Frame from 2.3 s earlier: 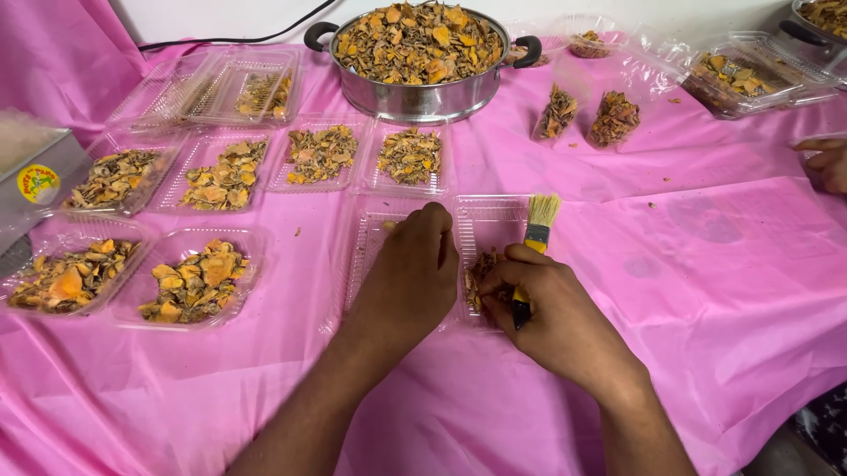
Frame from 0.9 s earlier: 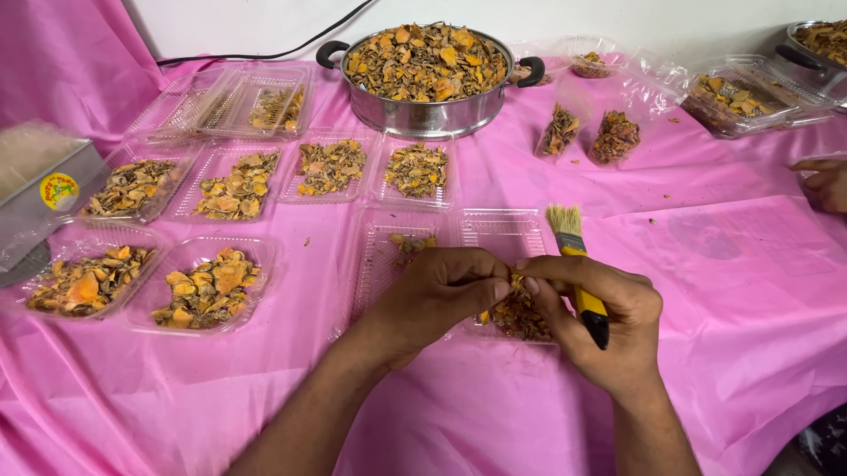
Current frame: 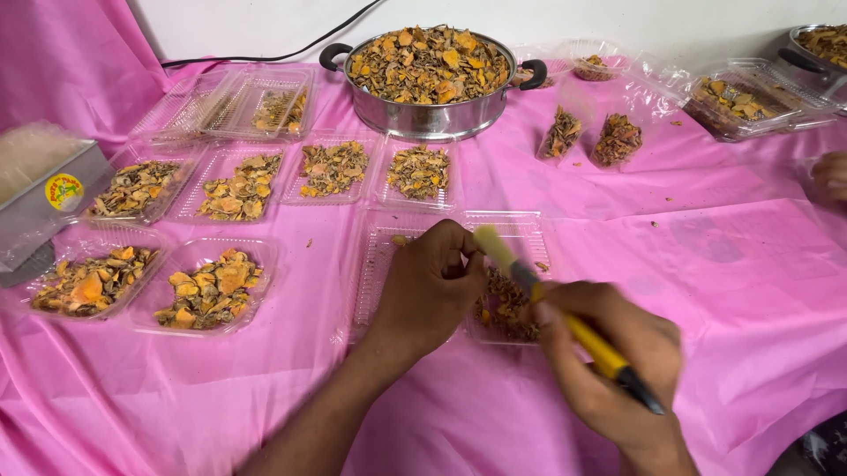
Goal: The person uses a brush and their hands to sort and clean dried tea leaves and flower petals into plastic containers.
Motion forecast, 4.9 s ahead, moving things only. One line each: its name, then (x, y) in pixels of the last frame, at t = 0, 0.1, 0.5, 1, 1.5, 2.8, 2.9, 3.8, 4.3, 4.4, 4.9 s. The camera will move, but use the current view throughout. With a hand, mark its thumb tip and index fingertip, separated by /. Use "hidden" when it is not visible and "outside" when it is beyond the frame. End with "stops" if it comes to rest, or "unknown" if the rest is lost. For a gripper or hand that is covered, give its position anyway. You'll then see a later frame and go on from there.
yellow-handled paintbrush: (562, 317) (571, 327) (575, 286) (536, 269) (535, 283) (614, 244) (600, 244) (560, 279) (557, 277) (569, 270) (591, 291)
small yellow dried petal: (496, 257) (494, 254) (486, 244) (502, 265) (498, 285) hidden hidden hidden hidden hidden hidden
small orange dried petal: hidden hidden hidden hidden hidden hidden hidden (504, 282) (500, 281) (492, 272) (469, 246)
left hand: (480, 263)/(478, 269) (476, 265)/(473, 269) (479, 265)/(480, 268) (497, 273)/(503, 267) (496, 277)/(501, 287) (422, 244)/(419, 260) (423, 243)/(419, 262) (494, 287)/(498, 294) (487, 291)/(488, 299) (479, 292)/(479, 289) (460, 263)/(450, 271)
right hand: (546, 311)/(544, 299) (549, 318)/(548, 315) (552, 282)/(541, 271) (514, 274)/(515, 264) (510, 295)/(508, 278) (586, 271)/(553, 252) (560, 282)/(534, 263) (519, 288)/(506, 283) (515, 278)/(504, 279) (552, 274)/(528, 224) (624, 296)/(580, 260)

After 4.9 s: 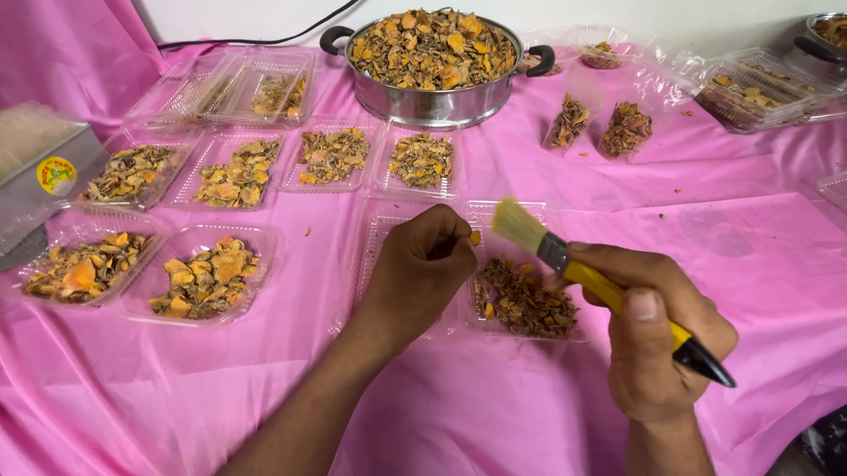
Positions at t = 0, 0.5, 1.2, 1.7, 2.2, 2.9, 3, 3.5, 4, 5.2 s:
yellow-handled paintbrush: (602, 287) (542, 255) (547, 265) (616, 288) (596, 284) (536, 266) (528, 267) (579, 250) (558, 262) (553, 318)
small orange dried petal: (474, 238) (496, 260) (504, 271) (484, 240) (455, 222) hidden hidden hidden hidden hidden
left hand: (464, 255)/(454, 263) (480, 272)/(482, 280) (493, 284)/(497, 290) (473, 259)/(467, 263) (448, 244)/(445, 251) (429, 260)/(438, 256) (440, 262)/(442, 266) (489, 274)/(494, 279) (494, 276)/(497, 284) (460, 241)/(458, 258)
right hand: (638, 293)/(590, 254) (513, 273)/(508, 254) (510, 273)/(513, 267) (622, 280)/(619, 231) (583, 278)/(560, 264) (500, 309)/(481, 301) (498, 313)/(476, 301) (524, 268)/(524, 263) (510, 274)/(510, 281) (563, 321)/(533, 293)

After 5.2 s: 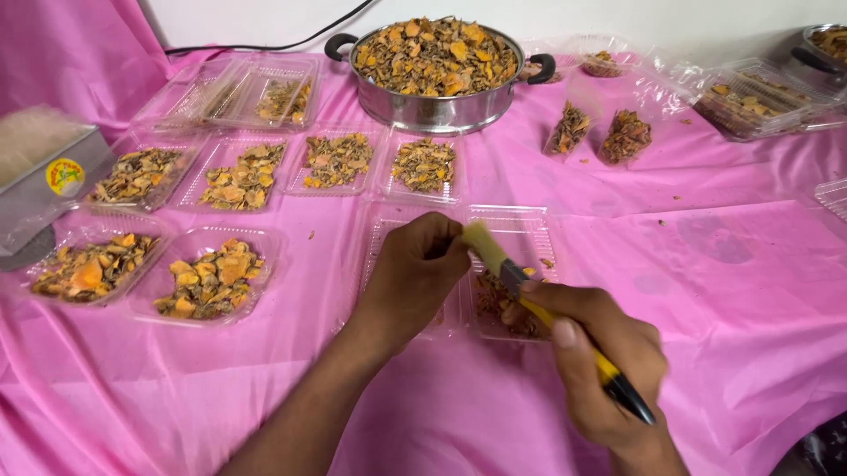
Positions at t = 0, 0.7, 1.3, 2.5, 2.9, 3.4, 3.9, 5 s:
yellow-handled paintbrush: (556, 320) (553, 260) (624, 328) (593, 271) (602, 262) (567, 276) (622, 324) (556, 272)
small orange dried petal: hidden (503, 268) (493, 247) hidden hidden hidden hidden hidden
pointed orange dried petal: hidden hidden hidden hidden (535, 277) (515, 270) (485, 257) (507, 281)
left hand: (464, 245)/(462, 261) (487, 273)/(493, 287) (477, 263)/(480, 272) (434, 240)/(426, 264) (502, 283)/(496, 289) (505, 283)/(508, 296) (472, 276)/(455, 280) (500, 288)/(498, 296)
right hand: (566, 322)/(536, 295) (515, 273)/(515, 271) (593, 315)/(616, 293) (554, 315)/(547, 308) (556, 284)/(547, 275) (518, 281)/(525, 286) (661, 351)/(624, 282) (523, 285)/(515, 275)

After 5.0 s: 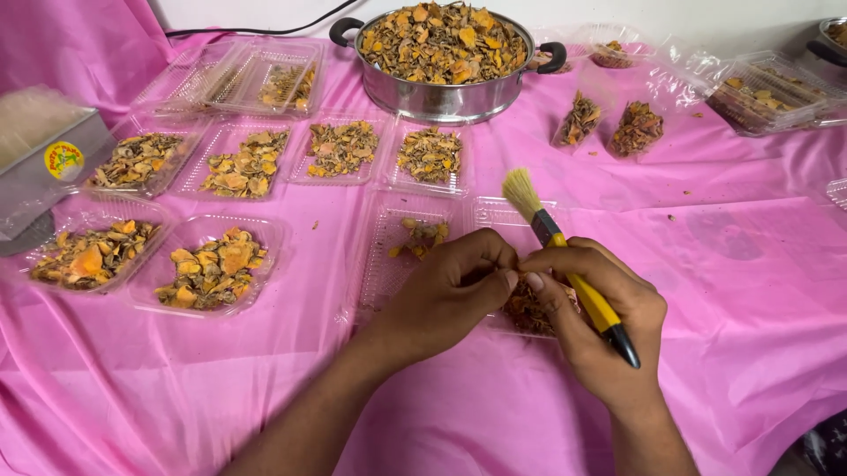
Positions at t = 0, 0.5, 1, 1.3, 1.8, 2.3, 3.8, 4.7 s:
yellow-handled paintbrush: (569, 266) (568, 275) (612, 332) (613, 315) (611, 259) (608, 268) (638, 352) (631, 325)
pointed orange dried petal: (517, 274) (515, 267) (499, 253) (489, 244) hidden hidden hidden hidden
pale brown dried petal: hidden hidden hidden hidden hidden (558, 270) (500, 252) (486, 248)
left hand: (509, 281)/(507, 289) (504, 296)/(498, 291) (500, 276)/(468, 276) (484, 270)/(469, 267) (425, 255)/(425, 248) (471, 273)/(475, 274) (494, 263)/(486, 279) (484, 255)/(448, 270)
right hand: (534, 278)/(527, 268) (521, 277)/(526, 268) (581, 322)/(565, 296) (589, 311)/(564, 289) (606, 279)/(561, 275) (579, 288)/(557, 268) (605, 338)/(590, 303) (605, 306)/(590, 280)

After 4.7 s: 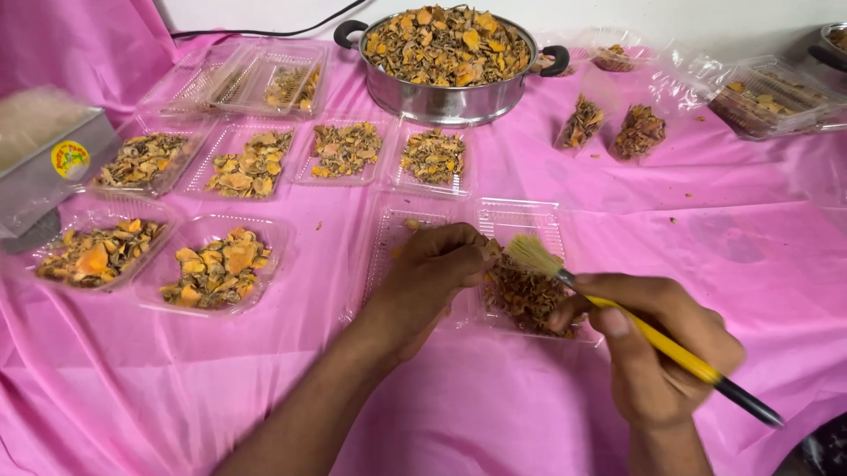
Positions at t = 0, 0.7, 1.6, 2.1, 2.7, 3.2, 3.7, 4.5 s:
yellow-handled paintbrush: (633, 325) (615, 288) (589, 299) (664, 370) (628, 345) (601, 269) (563, 283) (585, 285)
pale brown dried petal: (488, 249) (509, 264) (527, 282) (506, 266) (498, 254) hidden hidden hidden
left hand: (487, 256)/(451, 270) (490, 276)/(488, 284) (515, 281)/(495, 301) (506, 263)/(479, 282) (492, 257)/(457, 272) (428, 240)/(432, 254) (490, 267)/(485, 284) (507, 289)/(501, 295)
right hand: (607, 306)/(592, 281) (591, 277)/(556, 261) (542, 299)/(548, 293) (672, 375)/(664, 332) (627, 320)/(600, 290) (557, 294)/(536, 260) (509, 315)/(516, 305) (530, 281)/(522, 266)

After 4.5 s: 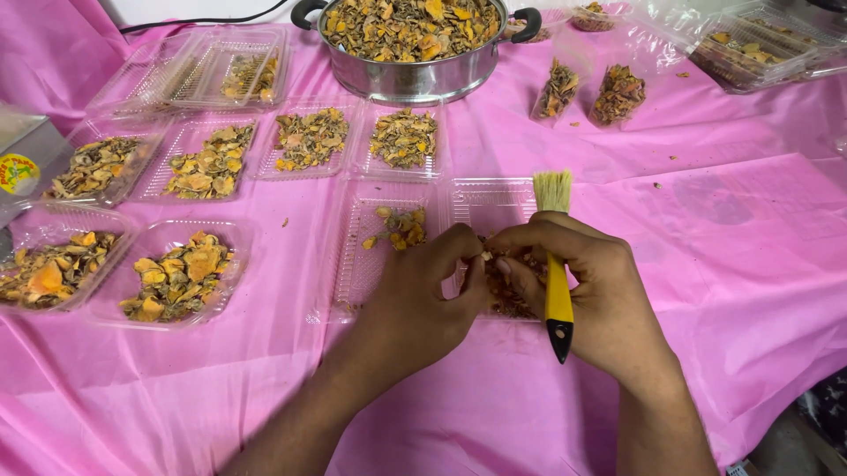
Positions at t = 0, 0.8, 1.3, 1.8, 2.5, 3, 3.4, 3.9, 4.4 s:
yellow-handled paintbrush: (556, 264) (536, 277) (611, 314) (613, 307) (540, 274) (534, 281) (572, 328) (610, 259) (548, 271)
small pale dried petal: (487, 255) (477, 265) (462, 251) (456, 246) (478, 254) (482, 248) hidden hidden hidden
left hand: (478, 274)/(471, 281) (470, 285)/(458, 286) (454, 272)/(435, 269) (451, 268)/(428, 267) (464, 257)/(467, 266) (477, 261)/(467, 279) (458, 251)/(456, 270) (398, 215)/(382, 245) (413, 229)/(404, 251)
right hand: (499, 264)/(489, 249) (492, 265)/(476, 271) (588, 280)/(564, 236) (571, 261)/(530, 268) (499, 258)/(486, 251) (496, 258)/(484, 229) (532, 296)/(516, 266) (573, 216)/(556, 205) (513, 278)/(498, 297)

